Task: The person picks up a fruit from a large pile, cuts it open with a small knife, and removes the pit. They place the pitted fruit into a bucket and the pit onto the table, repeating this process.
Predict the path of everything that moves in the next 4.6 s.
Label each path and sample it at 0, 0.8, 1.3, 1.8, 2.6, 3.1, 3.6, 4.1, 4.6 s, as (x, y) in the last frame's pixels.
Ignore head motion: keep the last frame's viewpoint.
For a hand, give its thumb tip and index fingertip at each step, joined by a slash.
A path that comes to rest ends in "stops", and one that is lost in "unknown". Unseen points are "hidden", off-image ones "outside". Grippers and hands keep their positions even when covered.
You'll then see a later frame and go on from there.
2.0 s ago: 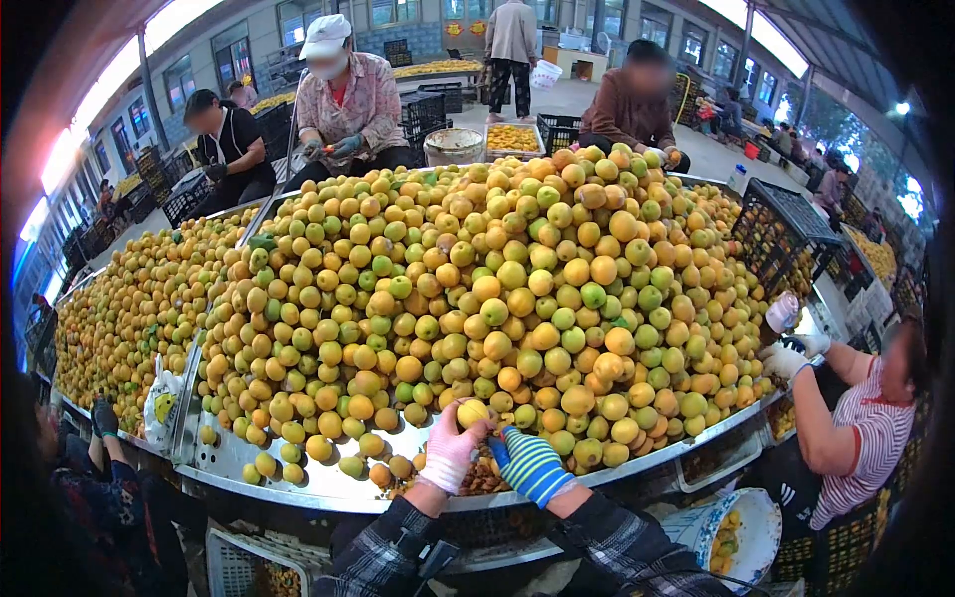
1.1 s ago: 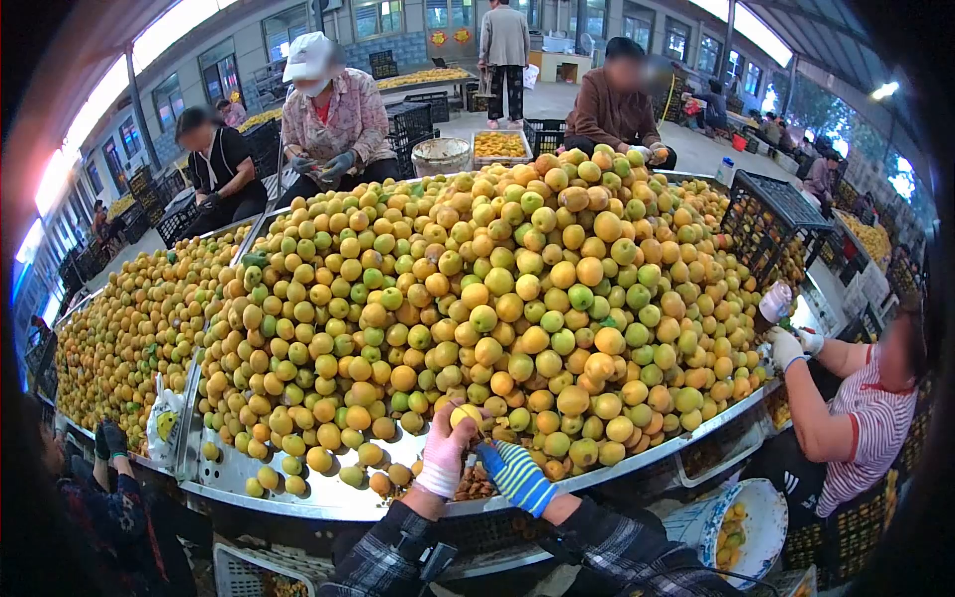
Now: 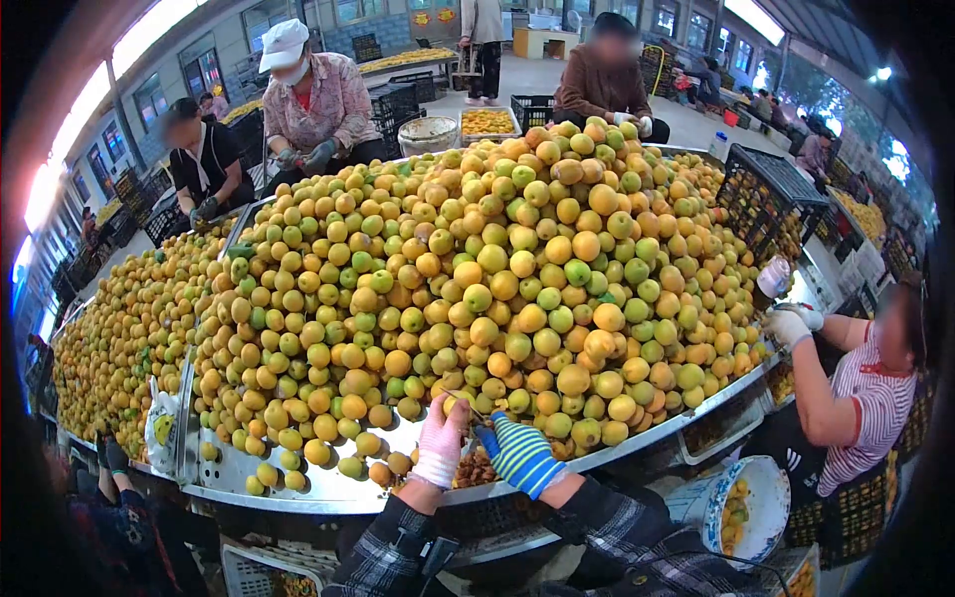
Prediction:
small red-handled knife with curved blade: (480, 418) (480, 424) (483, 416) (480, 421) (510, 396) (513, 402) (499, 406) (480, 416) (487, 408)
yellow apricot: (455, 406) (461, 411) (463, 401) (467, 410) (488, 420) (488, 423) (491, 422) (478, 424) (469, 416)
left hand: (463, 401)/(457, 396) (471, 410)/(458, 394) (471, 408)/(449, 383) (469, 417)/(443, 384) (496, 425)/(477, 400) (490, 425)/(481, 407) (486, 415)/(495, 419) (456, 410)/(475, 412) (451, 405)/(466, 402)
right hand: (480, 431)/(495, 423) (480, 440)/(476, 443) (480, 426)/(495, 427) (479, 433)/(482, 436) (497, 411)/(499, 406) (493, 411)/(494, 410) (481, 433)/(493, 409) (462, 433)/(477, 414) (466, 417)/(475, 412)

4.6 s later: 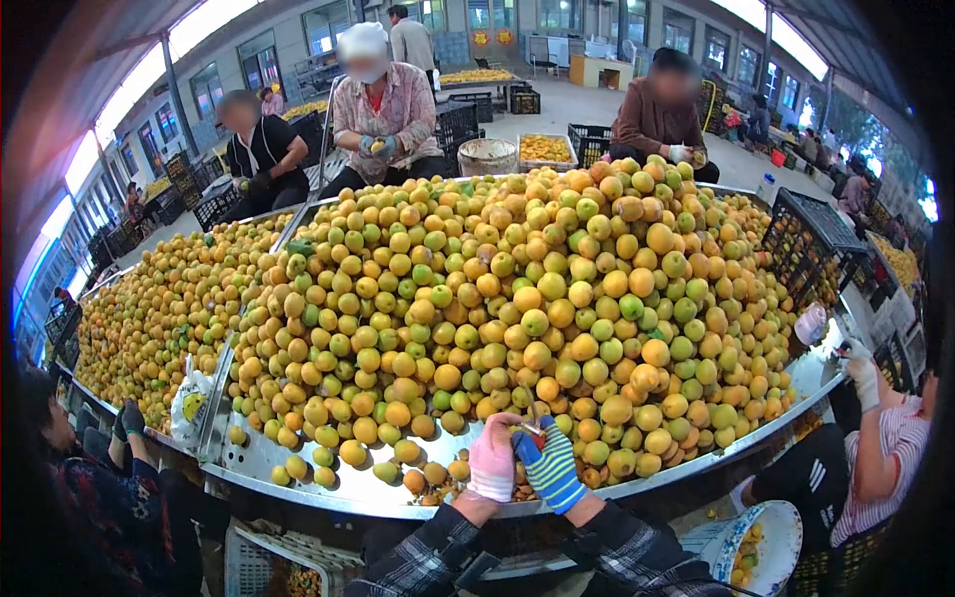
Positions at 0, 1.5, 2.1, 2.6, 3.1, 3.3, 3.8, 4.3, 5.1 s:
small red-handled knife with curved blade: (534, 428) (541, 439) (533, 446) (536, 444) (526, 445) (530, 445) (554, 453) (555, 438) (560, 430)
yellow apricot: (516, 434) (521, 421) (516, 429) (519, 430) (517, 434) (522, 433) (537, 456) (536, 459) (516, 441)
left hand: (501, 422)/(515, 421) (515, 427)/(517, 404) (516, 438)/(501, 396) (525, 429)/(520, 412) (524, 433)/(520, 412) (519, 433)/(516, 410) (533, 450)/(544, 434) (536, 464)/(537, 442) (501, 424)/(516, 417)
right hand: (514, 435)/(522, 431) (538, 453)/(549, 449) (527, 458)/(542, 459) (529, 457)/(541, 456) (524, 472)/(520, 464) (523, 472)/(521, 464) (530, 473)/(535, 437) (537, 443)/(542, 434) (539, 427)/(549, 422)

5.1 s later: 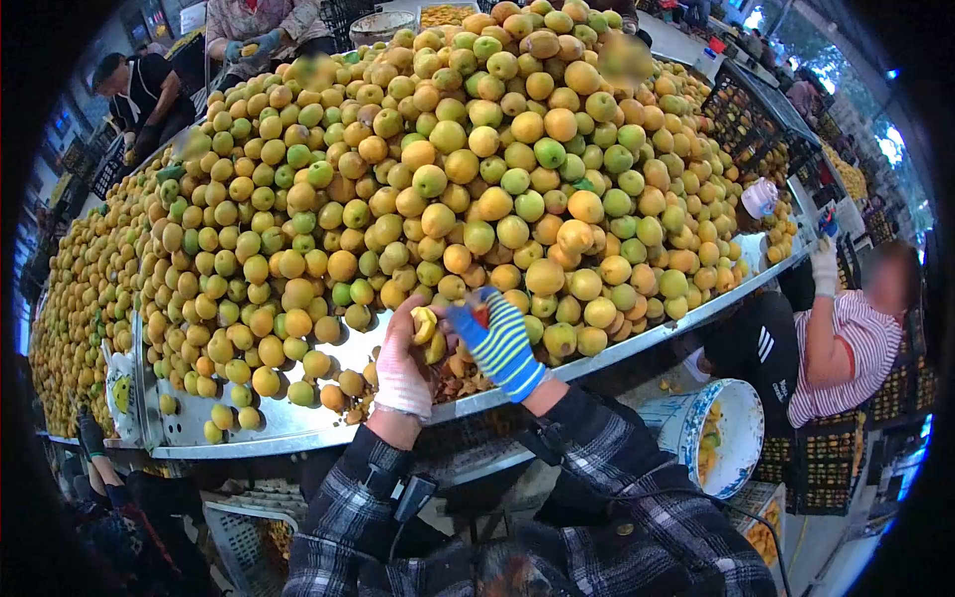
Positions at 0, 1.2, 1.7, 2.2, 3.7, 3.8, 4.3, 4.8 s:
small red-handled knife with curved blade: (477, 310) (563, 277) (569, 272) (568, 273) (546, 275) (553, 269) (555, 262) (490, 318)
yellow apricot: (427, 331) (490, 360) (469, 345) (478, 357) (476, 358) (477, 352) (472, 366) (476, 417)
left hand: (403, 313)/(423, 301) (481, 341)/(486, 338) (469, 334)/(472, 317) (437, 314)/(481, 328) (462, 340)/(473, 329) (489, 356)/(479, 326) (448, 333)/(480, 343) (480, 374)/(497, 408)
right hand: (450, 311)/(463, 302) (533, 260)/(529, 294) (544, 255)/(534, 291) (547, 252)/(541, 292) (537, 249)/(527, 294) (544, 245)/(533, 290) (522, 264)/(516, 290) (465, 332)/(475, 306)

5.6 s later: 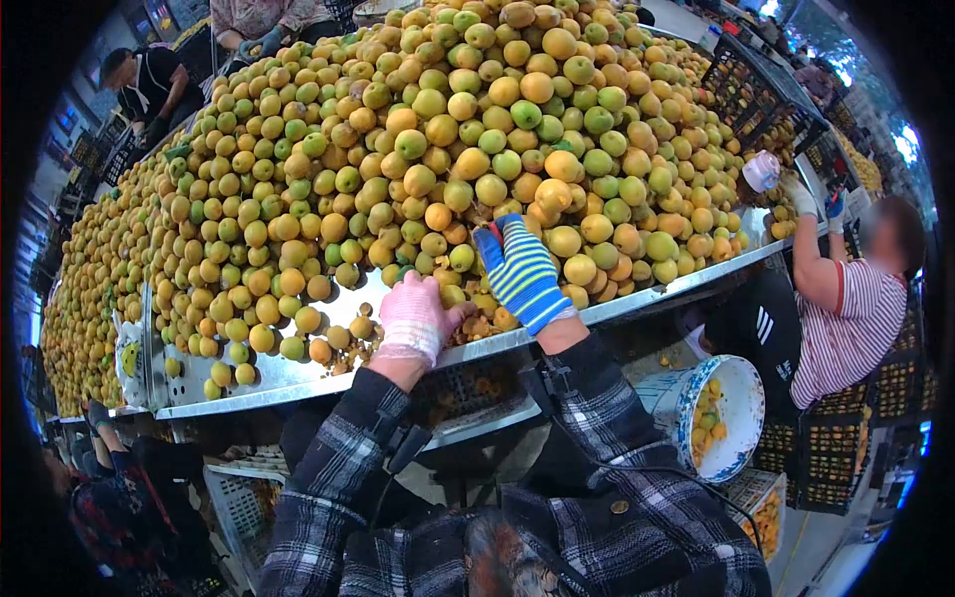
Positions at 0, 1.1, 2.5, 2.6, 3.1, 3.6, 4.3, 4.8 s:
small red-handled knife with curved blade: (494, 230) (426, 257) (417, 280) (418, 278) (426, 273) (429, 276) (423, 283) (417, 285)
left hand: (463, 310)/(429, 298) (408, 275)/(406, 251) (387, 278)/(371, 235) (392, 279)/(372, 234) (375, 256)/(397, 249) (371, 250)/(409, 247) (380, 256)/(397, 244) (389, 254)/(383, 242)
right hand: (477, 233)/(495, 234) (422, 269)/(432, 271) (410, 290)/(430, 295) (412, 289)/(432, 292) (419, 286)/(439, 286) (420, 289)/(439, 286) (414, 294)/(434, 290) (409, 299)/(429, 300)

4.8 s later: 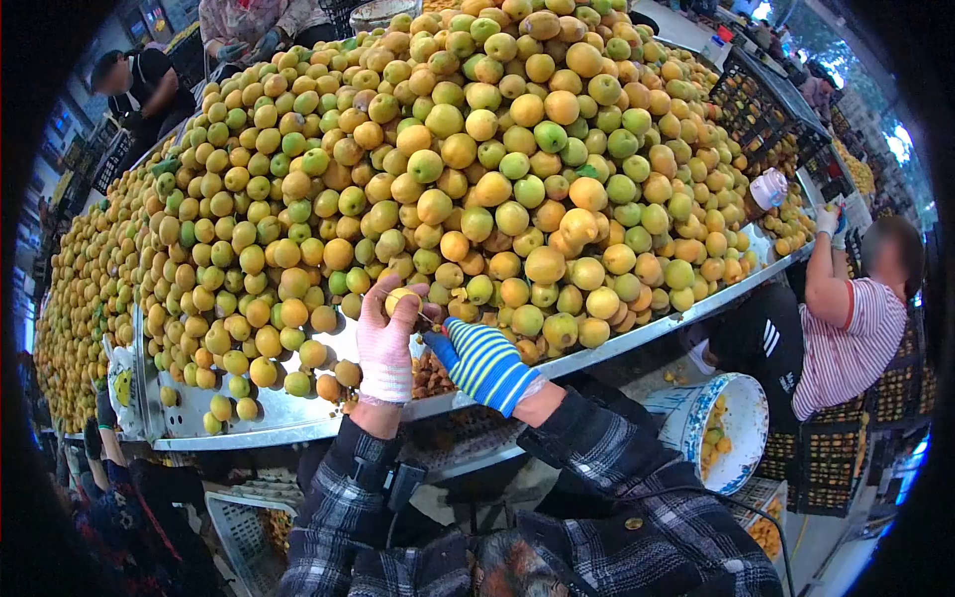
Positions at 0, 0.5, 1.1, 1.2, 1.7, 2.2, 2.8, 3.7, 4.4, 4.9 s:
small red-handled knife with curved blade: (436, 324) (433, 322) (443, 319) (442, 320) (422, 323) (427, 329) (439, 316) (458, 295) (537, 261) (528, 273)
yellow-green apricot: (403, 304) (410, 302) (415, 300) (413, 302) (394, 305) (403, 304) (406, 306) (410, 309) (463, 351) (465, 354)
left hand: (409, 295)/(398, 277) (418, 306)/(399, 267) (407, 297)/(415, 291) (406, 295)/(418, 296) (403, 297)/(400, 294) (395, 303)/(400, 280) (407, 313)/(424, 303) (389, 301)/(405, 279) (422, 305)/(469, 338) (454, 317)/(464, 334)
right hand: (428, 340)/(448, 338) (433, 340)/(442, 345) (439, 333)/(462, 330) (439, 334)/(463, 333) (420, 340)/(426, 345) (421, 344)/(424, 343) (425, 342)/(428, 306) (431, 312)/(451, 307) (505, 251)/(503, 277) (487, 269)/(491, 279)

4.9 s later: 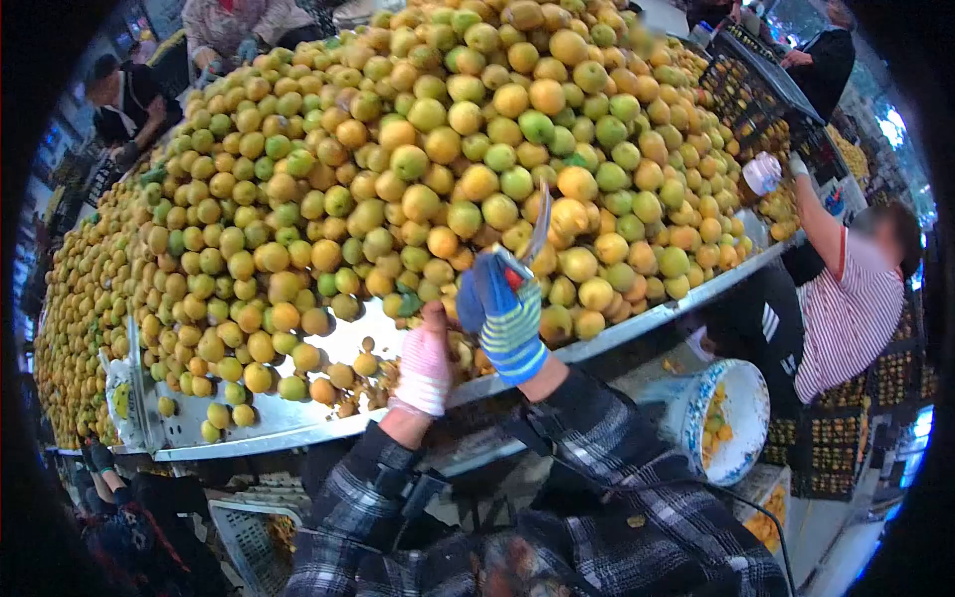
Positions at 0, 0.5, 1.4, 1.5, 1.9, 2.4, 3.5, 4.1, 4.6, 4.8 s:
small red-handled knife with curved blade: (516, 267) (516, 244) (532, 231) (537, 231) (526, 245) (491, 272) (523, 258) (520, 251) (527, 259) (526, 263)
yellow-green apricot: (457, 351) (450, 344) (453, 330) (445, 330) (455, 342) (464, 352) (456, 348) (454, 346) stops
left hand: (445, 314)/(456, 330) (425, 305)/(445, 324) (439, 317)/(454, 300) (433, 311)/(452, 301) (419, 302)/(456, 324) (439, 301)/(455, 335) (436, 298)/(464, 323) (423, 300)/(455, 325) (405, 313)/(451, 325) (407, 317)/(446, 316)
right hand: (474, 265)/(478, 274) (495, 233)/(495, 285) (506, 222)/(504, 260) (502, 223)/(500, 260) (488, 237)/(495, 269) (452, 267)/(445, 275) (480, 250)/(475, 265) (503, 233)/(501, 285) stops

